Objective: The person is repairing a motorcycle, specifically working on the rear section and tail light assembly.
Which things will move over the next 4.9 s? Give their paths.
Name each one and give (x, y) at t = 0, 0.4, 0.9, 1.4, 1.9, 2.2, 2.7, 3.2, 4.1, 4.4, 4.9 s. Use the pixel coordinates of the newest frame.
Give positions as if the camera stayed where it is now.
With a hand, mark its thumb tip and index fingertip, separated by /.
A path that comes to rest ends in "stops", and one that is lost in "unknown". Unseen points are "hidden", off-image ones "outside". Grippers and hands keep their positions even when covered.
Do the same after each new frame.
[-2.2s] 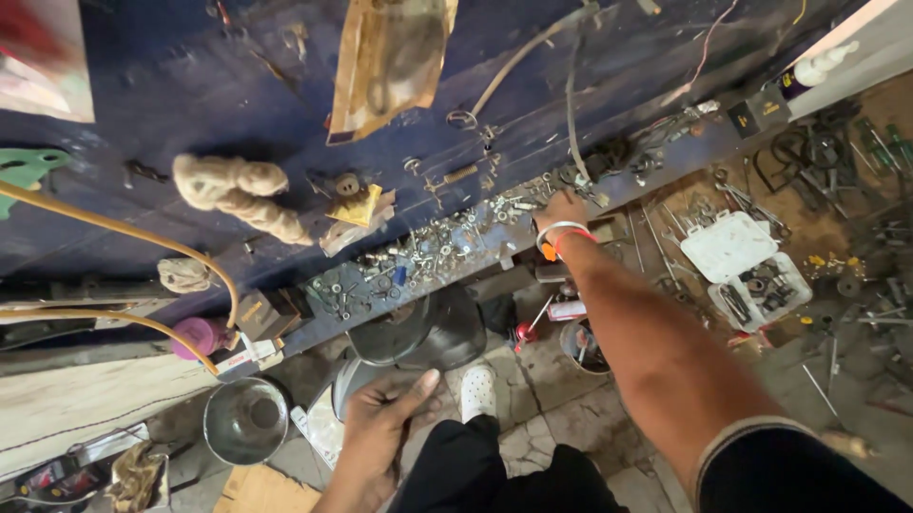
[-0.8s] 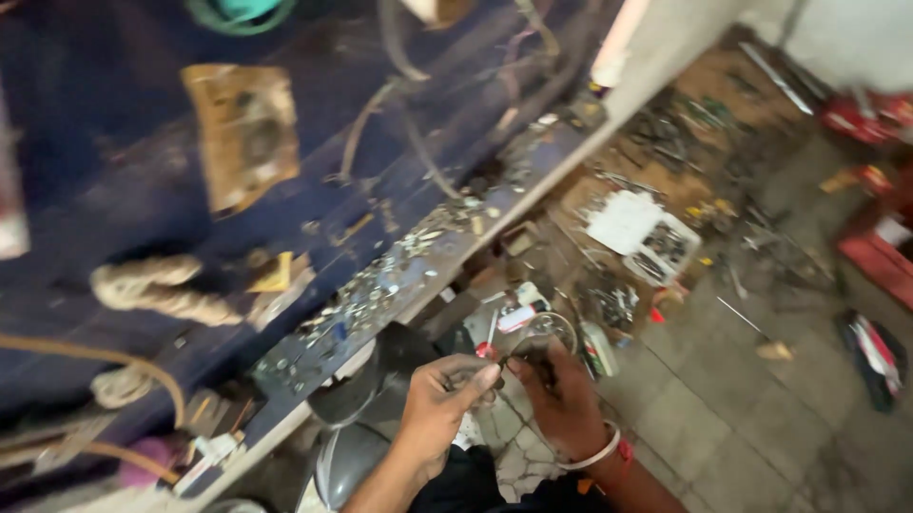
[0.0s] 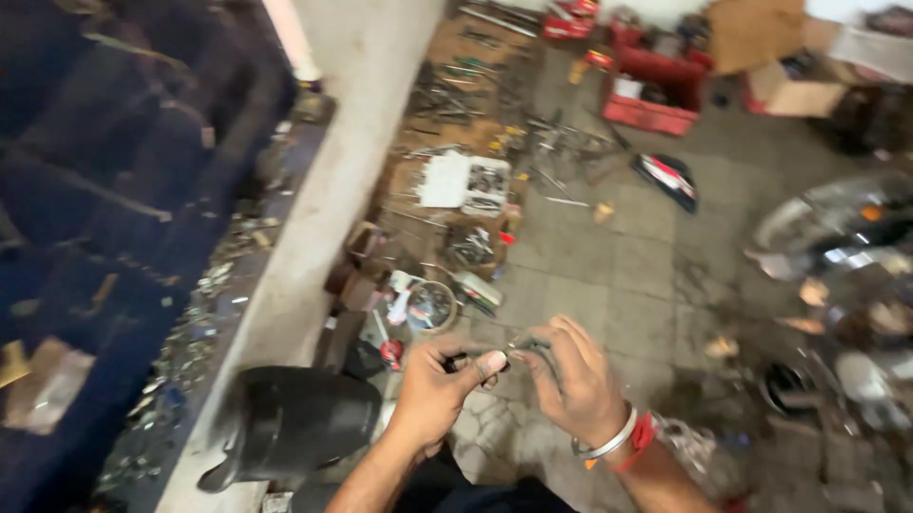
small metal bolt: (509, 352) (802, 492) outside outside outside outside outside hidden hidden hidden hidden
left hand: (502, 363)/(504, 360) (780, 492)/(781, 481) outside outside outside outside outside outside outside outside outside
right hand: (525, 353)/(531, 337) (832, 511)/(861, 503) outside outside outside outside outside outside outside outside outside

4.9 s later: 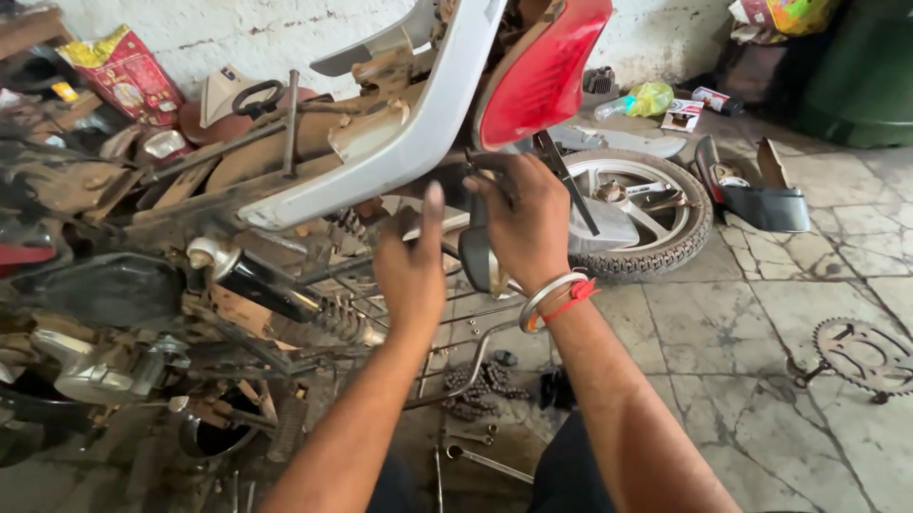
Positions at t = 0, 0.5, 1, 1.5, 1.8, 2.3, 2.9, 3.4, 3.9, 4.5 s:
left hand: (443, 206)/(426, 224) (444, 221)/(446, 215) (444, 232)/(451, 210) (445, 225)/(449, 213) (441, 228)/(446, 210) (446, 234)/(452, 216) (429, 211)/(435, 215) stops
right hand: (473, 180)/(483, 161) (469, 178)/(480, 160) (467, 172)/(478, 155) (469, 167)/(468, 154) (475, 167)/(474, 156) (474, 180)/(476, 165) (484, 185)/(461, 157) (481, 179)/(482, 166) (476, 181)/(474, 158) (477, 168)/(478, 155)

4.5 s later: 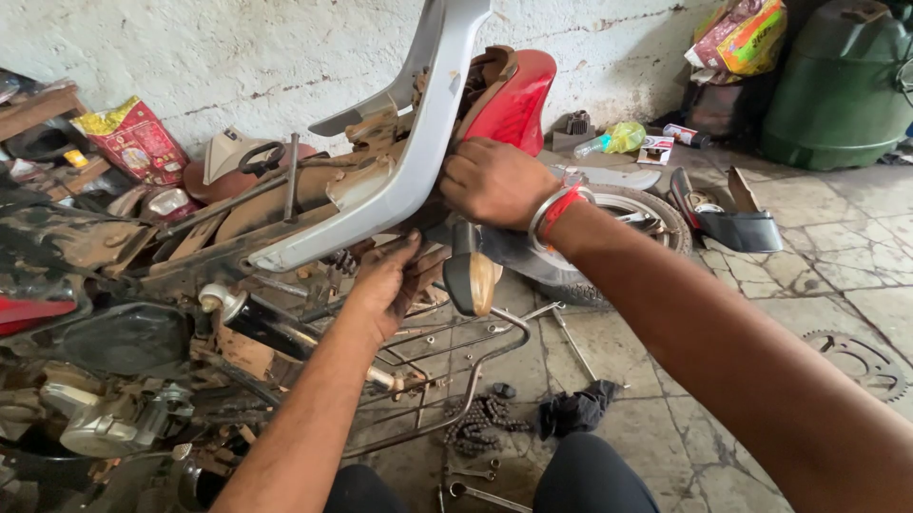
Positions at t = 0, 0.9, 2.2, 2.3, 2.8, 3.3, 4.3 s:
right hand: (461, 194)/(460, 182) (460, 191)/(458, 179) (460, 193)/(458, 175) (461, 191)/(464, 179) (462, 193)/(468, 183) (465, 194)/(472, 185) (632, 315)/(630, 318)

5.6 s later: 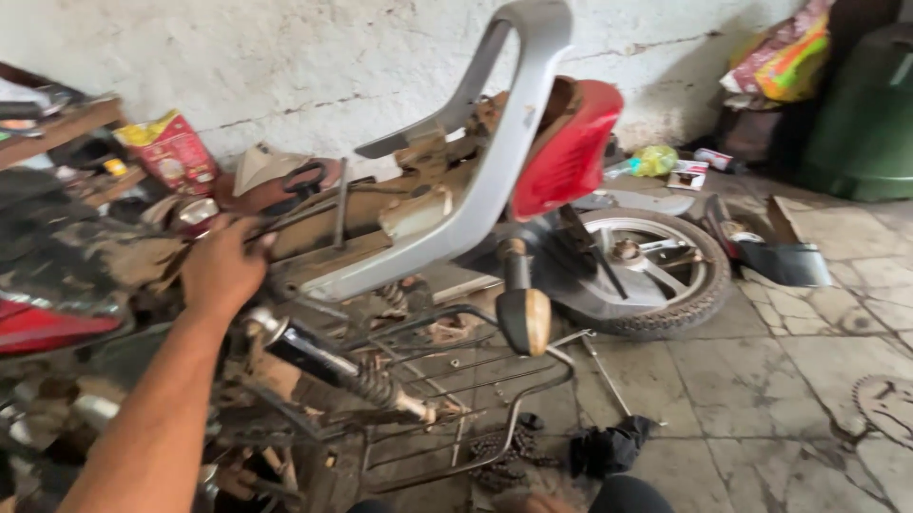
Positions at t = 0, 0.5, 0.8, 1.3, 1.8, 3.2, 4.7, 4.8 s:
steel T-handle socket wrench: (292, 218) (186, 162) (343, 397) (550, 399) (536, 336) (529, 348) (516, 346) (509, 344)
left hand: (269, 234)/(254, 213) (148, 220)/(154, 218) (319, 372)/(322, 359) (500, 303)/(489, 303) (518, 262)/(525, 259) (512, 249)/(529, 271) (504, 245)/(522, 263) (501, 245)/(519, 262)
right hand: (510, 482)/(518, 478) (536, 489)/(543, 485) (528, 467)/(513, 431) (580, 509)/(573, 461) (565, 447)/(575, 363) (538, 459)/(546, 448) (543, 441)/(547, 454) (539, 482)/(534, 470)

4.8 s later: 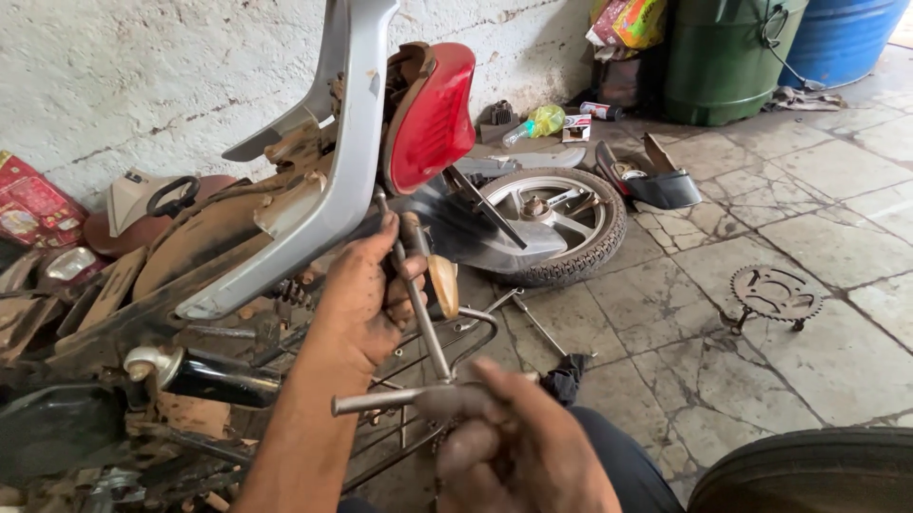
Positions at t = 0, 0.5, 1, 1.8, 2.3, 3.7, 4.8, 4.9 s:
steel T-handle socket wrench: (421, 311) (426, 308) (432, 297) (438, 306) (422, 310) (429, 306) (432, 298) (436, 297)
right hand: (465, 430)/(463, 422) (453, 367)/(469, 384) (457, 382)/(481, 384) (453, 402)/(475, 405) (446, 394)/(460, 406) (414, 385)/(473, 368) (433, 380)/(484, 362) (460, 360)/(490, 363)

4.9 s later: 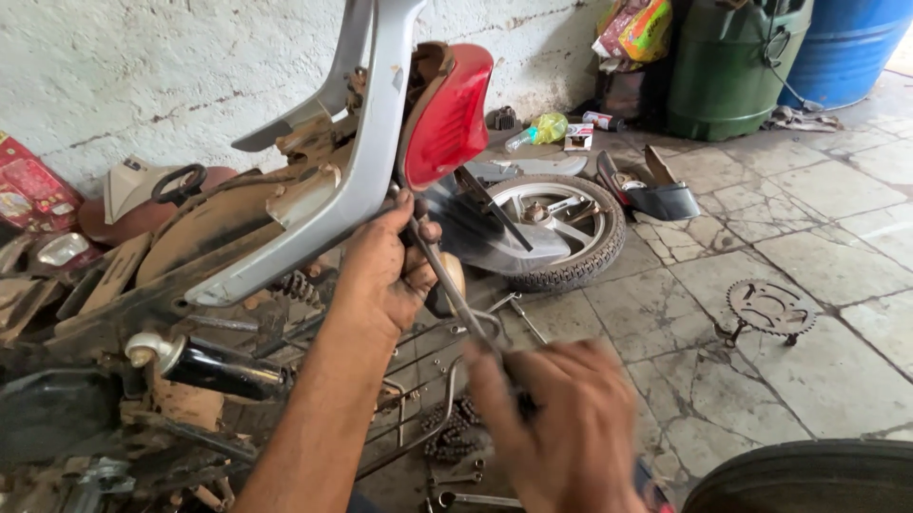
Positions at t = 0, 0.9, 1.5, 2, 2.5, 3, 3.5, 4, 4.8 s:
steel T-handle socket wrench: (449, 289) (431, 299) (444, 292) (436, 297) (435, 302) (431, 296) (419, 267) (437, 293) (428, 276)
right hand: (478, 350)/(504, 356) (472, 386)/(487, 385) (463, 366)/(494, 354) (436, 388)/(489, 355) (473, 415)/(505, 413) (466, 363)/(471, 397) (403, 345)/(422, 296) (519, 363)/(545, 313) (432, 311)/(437, 300)

